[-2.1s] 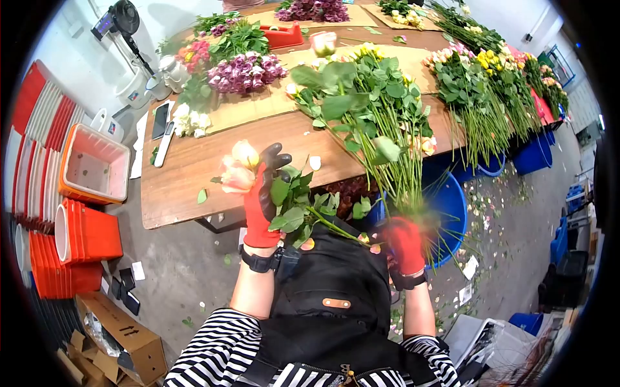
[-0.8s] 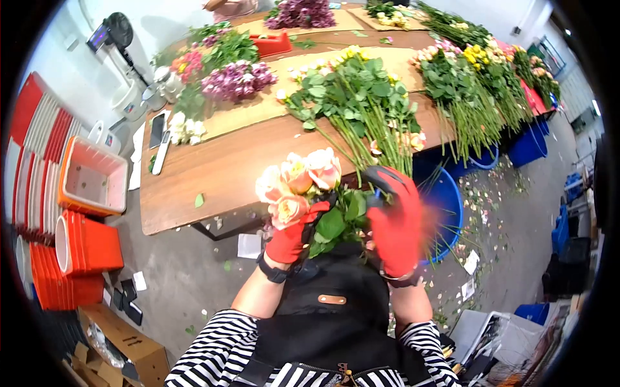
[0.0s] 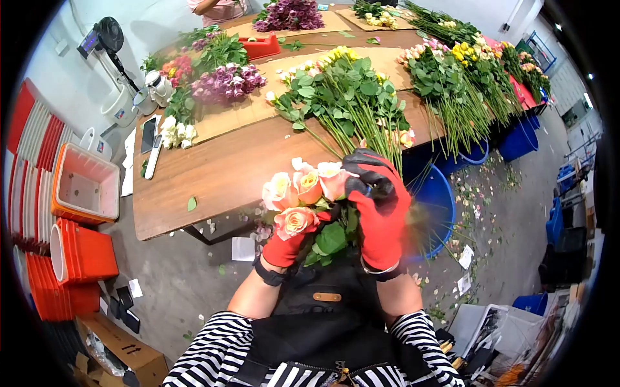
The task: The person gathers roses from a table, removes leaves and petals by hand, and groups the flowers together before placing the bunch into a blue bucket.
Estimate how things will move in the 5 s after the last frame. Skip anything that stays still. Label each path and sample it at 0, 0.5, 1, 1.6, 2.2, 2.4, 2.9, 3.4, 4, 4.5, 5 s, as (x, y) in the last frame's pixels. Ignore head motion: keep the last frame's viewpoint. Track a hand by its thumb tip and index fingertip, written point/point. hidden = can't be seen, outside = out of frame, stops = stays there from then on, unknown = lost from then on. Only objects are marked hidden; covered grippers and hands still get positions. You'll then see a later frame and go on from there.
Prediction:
bunch of peach roses: (315, 208) (314, 205) (315, 204) (312, 207) (319, 211) (323, 214) (318, 209) (318, 211) (318, 209) (318, 213) (297, 196)
left hand: (320, 216)/(315, 194) (315, 217)/(317, 206) (322, 225)/(321, 211) (313, 223)/(317, 199) (319, 229)/(328, 212) (316, 231)/(331, 217) (316, 212)/(319, 200) (314, 220)/(314, 203) (315, 222)/(313, 203) (319, 227)/(333, 215) (300, 206)/(299, 188)
right hand: (348, 190)/(356, 167) (388, 178)/(376, 163) (362, 184)/(363, 171) (344, 197)/(355, 182) (360, 192)/(363, 164) (363, 183)/(358, 167) (376, 182)/(361, 180) (359, 199)/(359, 175) (385, 185)/(385, 163) (358, 196)/(373, 181) (368, 217)/(366, 200)

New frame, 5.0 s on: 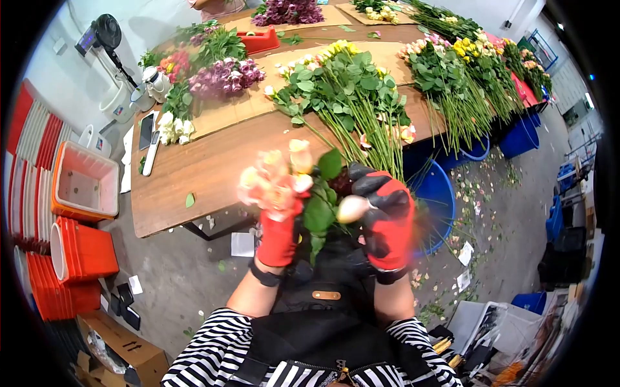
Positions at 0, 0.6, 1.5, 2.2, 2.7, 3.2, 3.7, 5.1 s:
bunch of peach roses: (295, 193) (268, 199) (296, 190) (303, 205) (309, 205) (309, 205) (311, 202) (313, 208)
left hand: (298, 203)/(297, 185) (247, 176)/(252, 169) (288, 208)/(291, 194) (314, 206)/(301, 190) (320, 205)/(307, 199) (322, 210)/(306, 205) (326, 225)/(330, 210) (327, 225)/(327, 212)
right hand: (367, 217)/(366, 199) (318, 156)/(321, 140) (348, 231)/(349, 217) (340, 207)/(345, 178) (362, 197)/(377, 167) (373, 186)/(371, 170) (355, 198)/(368, 181) (350, 207)/(369, 200)

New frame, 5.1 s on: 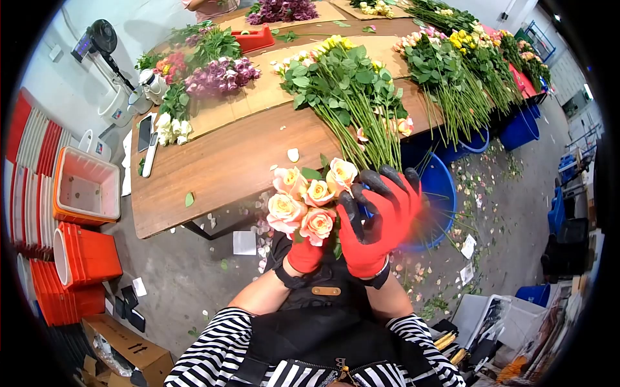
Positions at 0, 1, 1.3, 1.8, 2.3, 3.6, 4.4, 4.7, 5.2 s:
bunch of peach roses: (312, 203) (270, 191) (260, 190) (413, 62) (427, 67) stops
bunch of peach roses: hidden hidden hidden hidden hidden hidden (288, 133) (291, 139) (286, 165)
left hand: (325, 220)/(325, 207) (240, 169)/(252, 150) (234, 167)/(236, 152) (274, 148)/(294, 144) (275, 163)/(289, 156) (295, 202)/(295, 181) (293, 209)/(291, 184) (266, 169)/(269, 157) (285, 177)/(282, 161)
right hand: (344, 199)/(362, 191) (331, 239)/(351, 186) (347, 244)/(343, 209) (451, 128)/(459, 112) (391, 112)/(399, 97) (355, 179)/(361, 168) (338, 169)/(339, 159) (351, 199)/(354, 186) (346, 225)/(350, 205)

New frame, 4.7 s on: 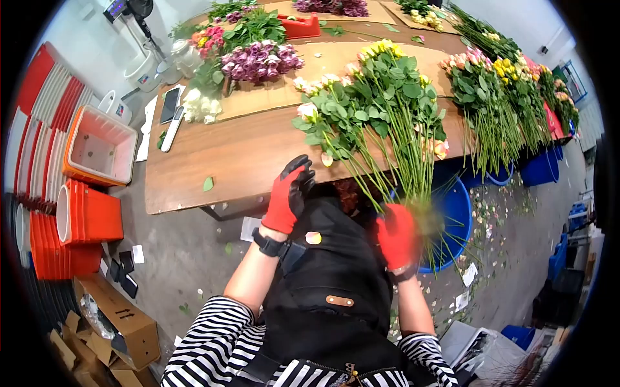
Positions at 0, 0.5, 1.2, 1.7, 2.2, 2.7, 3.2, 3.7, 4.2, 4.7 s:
bunch of peach roses: (334, 147) (325, 176) (364, 202) (364, 205) (349, 194) (342, 194) (351, 197) (292, 188) (282, 194) (304, 177)
left hand: (300, 172)/(305, 159) (322, 188)/(322, 170) (354, 225)/(353, 195) (347, 229)/(353, 195) (350, 211)/(341, 187) (353, 215)/(341, 190) (355, 219)/(344, 196) (268, 170)/(282, 160) (267, 162)/(285, 157) (299, 167)/(307, 154)
right hand: (381, 219)/(387, 207) (370, 243)/(379, 225) (392, 205)/(397, 187) (390, 205)/(395, 185) (385, 207)/(401, 183) (378, 201)/(382, 188) (375, 201)/(384, 186) (357, 190)/(371, 165) (368, 177)/(374, 168) (361, 234)/(367, 219)

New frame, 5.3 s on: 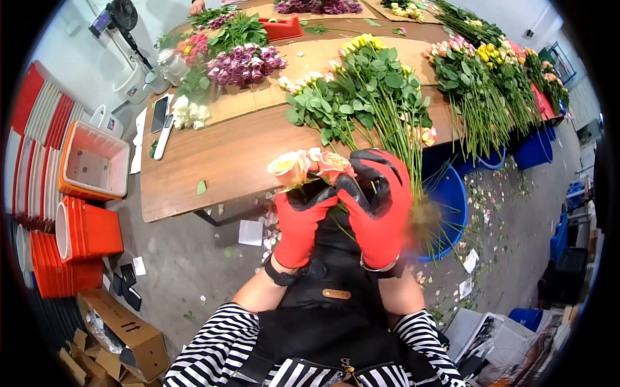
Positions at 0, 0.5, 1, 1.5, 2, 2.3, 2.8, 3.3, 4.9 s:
bunch of peach roses: (313, 179) (314, 181) (298, 179) (285, 192) (278, 182) (263, 155) (281, 168) (326, 191) (322, 187)
left hand: (326, 195)/(321, 176) (334, 198)/(321, 178) (295, 179)/(295, 164) (262, 169)/(267, 151) (255, 152)/(258, 136) (236, 135)/(243, 122) (291, 167)/(297, 153) (335, 210)/(331, 204) (323, 202)/(324, 184)
right hand: (342, 190)/(359, 163) (355, 195)/(370, 161) (357, 172)/(368, 150) (352, 185)/(355, 166) (366, 179)/(369, 168) (368, 225)/(370, 213) (362, 228)/(372, 203) (356, 198)/(375, 172) (372, 180)/(373, 163)

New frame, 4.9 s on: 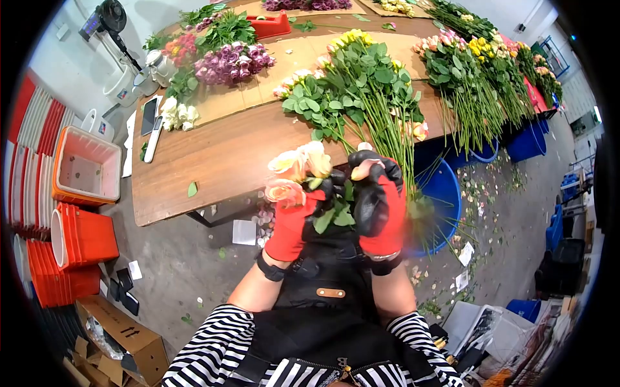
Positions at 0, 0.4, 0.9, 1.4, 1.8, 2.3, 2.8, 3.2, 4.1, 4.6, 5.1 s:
bunch of peach roses: (312, 186) (279, 180) (281, 186) (274, 165) (283, 175) (308, 190) (309, 192) (313, 193) (315, 203) (315, 205) (308, 186)
left hand: (314, 201)/(315, 182) (252, 162)/(271, 154) (265, 162)/(273, 145) (265, 166)/(257, 140) (291, 187)/(295, 169) (315, 214)/(319, 202) (313, 214)/(316, 198) (319, 212)/(318, 186) (313, 223)/(316, 198) (319, 214)/(318, 184) (315, 205)/(322, 193)
right hand: (362, 178)/(364, 160) (343, 173)/(357, 149) (361, 153)/(366, 143) (358, 217)/(361, 205) (356, 213)/(363, 192) (343, 194)/(356, 167) (340, 195)/(351, 165) (356, 183)/(354, 166) (356, 186)/(350, 173) (372, 176)/(358, 168) (350, 192)/(360, 165)

